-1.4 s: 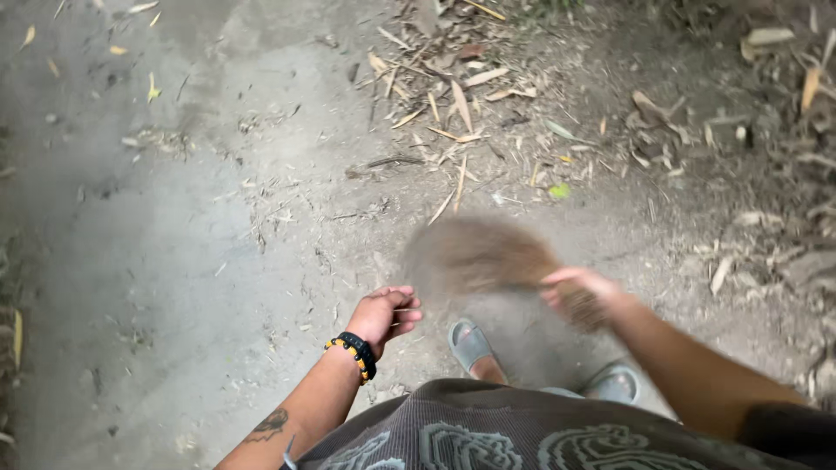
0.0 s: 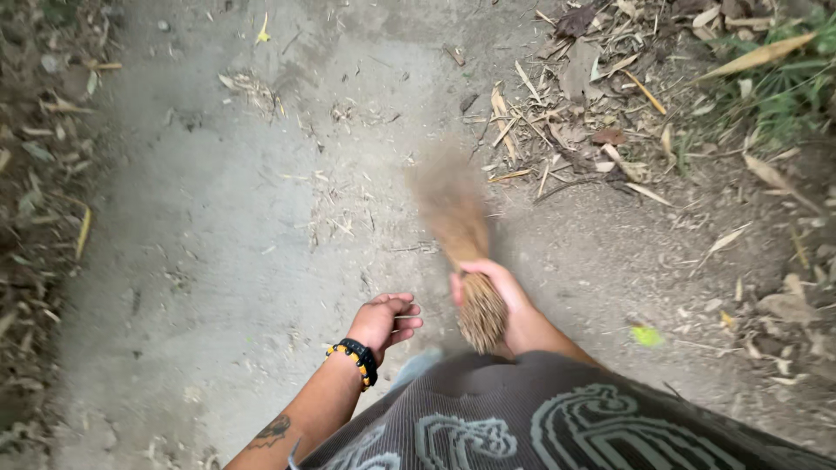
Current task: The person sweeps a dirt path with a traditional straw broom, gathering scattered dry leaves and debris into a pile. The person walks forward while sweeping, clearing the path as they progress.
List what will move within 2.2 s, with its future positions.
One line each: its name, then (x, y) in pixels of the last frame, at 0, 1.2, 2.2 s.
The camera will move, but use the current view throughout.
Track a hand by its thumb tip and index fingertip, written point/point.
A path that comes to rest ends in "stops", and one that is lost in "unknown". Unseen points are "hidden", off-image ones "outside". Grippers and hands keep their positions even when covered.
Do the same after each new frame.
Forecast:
brown straw broom: (462, 251) (485, 112) outside
left hand: (404, 304)/(410, 297) (338, 139)/(349, 141) outside
right hand: (464, 265)/(458, 282) (520, 132)/(515, 140) outside/(650, 4)

